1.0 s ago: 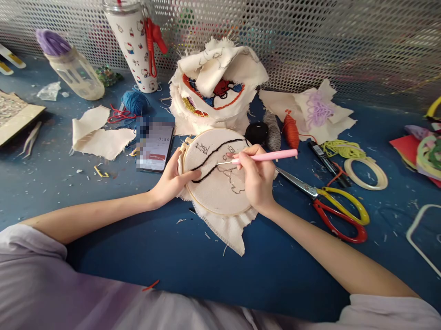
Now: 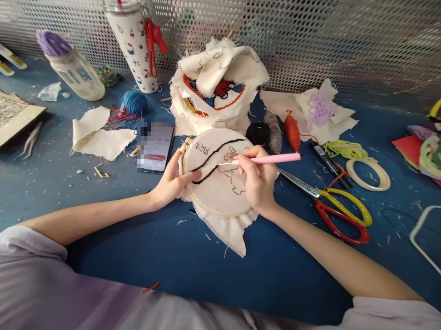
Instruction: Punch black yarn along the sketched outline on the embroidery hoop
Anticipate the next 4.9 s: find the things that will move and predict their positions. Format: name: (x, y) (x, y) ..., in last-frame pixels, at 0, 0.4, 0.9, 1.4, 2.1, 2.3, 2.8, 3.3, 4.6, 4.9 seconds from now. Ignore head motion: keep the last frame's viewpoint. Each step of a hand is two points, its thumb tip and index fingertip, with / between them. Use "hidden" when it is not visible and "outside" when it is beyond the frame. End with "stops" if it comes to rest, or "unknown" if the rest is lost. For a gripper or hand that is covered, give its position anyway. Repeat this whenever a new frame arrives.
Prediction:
pink punch needle: (267, 159) (259, 163) (265, 160) (253, 164) (267, 158) (268, 157) (238, 165) (255, 151) (266, 142) (262, 144)
right hand: (239, 155)/(239, 164) (229, 159)/(232, 169) (239, 154)/(240, 167) (222, 161)/(229, 171) (236, 157)/(241, 160) (238, 156)/(243, 160) (217, 161)/(228, 171) (227, 149)/(231, 160) (232, 142)/(237, 153) (229, 146)/(235, 156)

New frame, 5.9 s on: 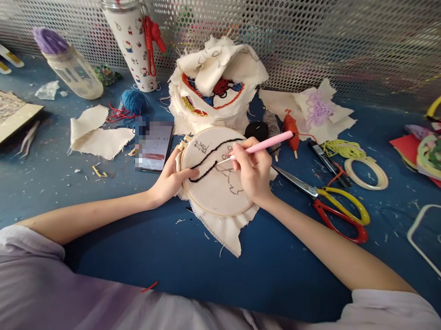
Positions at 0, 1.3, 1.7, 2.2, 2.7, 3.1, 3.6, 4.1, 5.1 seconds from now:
pink punch needle: (263, 145) (260, 146) (247, 158) (255, 152) (259, 145) (248, 154) (261, 146) (250, 153) (260, 162)
right hand: (235, 144)/(238, 157) (232, 147)/(235, 160) (216, 160)/(230, 172) (222, 154)/(231, 168) (231, 147)/(236, 162) (218, 158)/(230, 171) (233, 146)/(237, 162) (220, 157)/(230, 171) (229, 162)/(234, 167)

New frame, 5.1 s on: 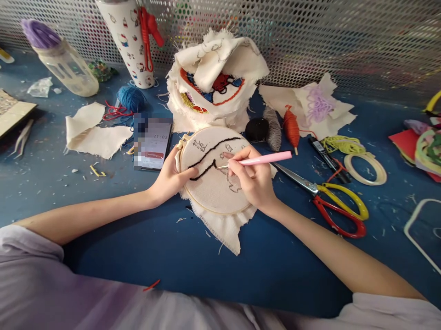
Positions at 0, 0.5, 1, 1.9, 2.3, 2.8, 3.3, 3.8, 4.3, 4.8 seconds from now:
pink punch needle: (261, 159) (267, 158) (252, 169) (265, 167) (265, 165) (263, 165) (266, 163) (265, 165) (268, 158) (269, 159)
right hand: (230, 160)/(235, 166) (234, 158)/(238, 166) (220, 169)/(226, 175) (232, 165)/(236, 173) (232, 164)/(232, 170) (232, 163)/(236, 171) (234, 162)/(238, 170) (232, 164)/(237, 172) (238, 159)/(237, 165) (238, 160)/(240, 166)

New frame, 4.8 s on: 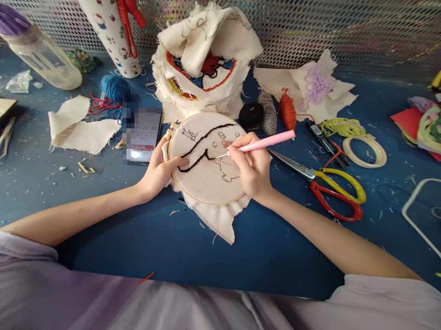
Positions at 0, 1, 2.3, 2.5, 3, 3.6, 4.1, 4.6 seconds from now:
pink punch needle: (263, 143) (267, 143) (270, 147) (261, 153) (266, 146) (271, 149) (270, 147) (273, 152)
right hand: (230, 146)/(232, 153) (233, 147)/(234, 151) (237, 146)/(240, 157) (227, 152)/(232, 161) (232, 145)/(234, 155) (237, 147)/(239, 159) stops

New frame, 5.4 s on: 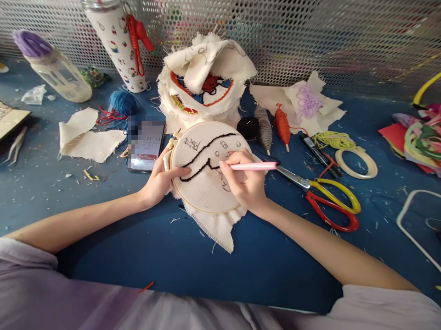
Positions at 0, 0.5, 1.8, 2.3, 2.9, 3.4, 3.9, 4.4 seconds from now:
pink punch needle: (249, 166) (272, 161) (275, 158) (248, 166) (272, 158) (257, 166) (255, 156) (253, 156)
left hand: (191, 168)/(186, 146) (191, 168)/(186, 149) (190, 168)/(187, 148) (191, 168)/(187, 146) (189, 168)/(187, 147) (188, 168)/(187, 145) (188, 159)/(186, 147) (175, 160)/(174, 173)
right hand: (222, 164)/(227, 172) (240, 158)/(242, 168) (242, 155)/(245, 165) (222, 164)/(227, 173) (240, 155)/(243, 163) (226, 163)/(230, 170) (226, 156)/(228, 161) (224, 159)/(228, 161)

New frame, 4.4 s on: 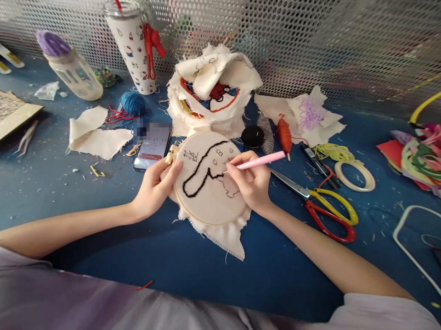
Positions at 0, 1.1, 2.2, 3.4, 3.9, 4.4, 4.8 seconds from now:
wooden embroidery hoop with white fabric: (212, 178) (213, 208) (208, 195) (207, 194) (205, 191) (202, 185) (201, 183)
pink punch needle: (257, 162) (236, 164) (242, 172) (260, 167) (242, 206) (227, 172) (242, 176)
left hand: (182, 162)/(180, 174) (187, 185)/(177, 184) (193, 169)/(187, 165) (193, 169)/(190, 161) (187, 169)/(189, 152) (182, 163)/(182, 154) (182, 161)/(180, 156)
right hand: (229, 164)/(233, 166) (217, 182)/(226, 183) (218, 180)/(218, 184) (232, 171)/(233, 176) (218, 189)/(212, 195) (209, 176)/(205, 179) (216, 174)/(211, 175)

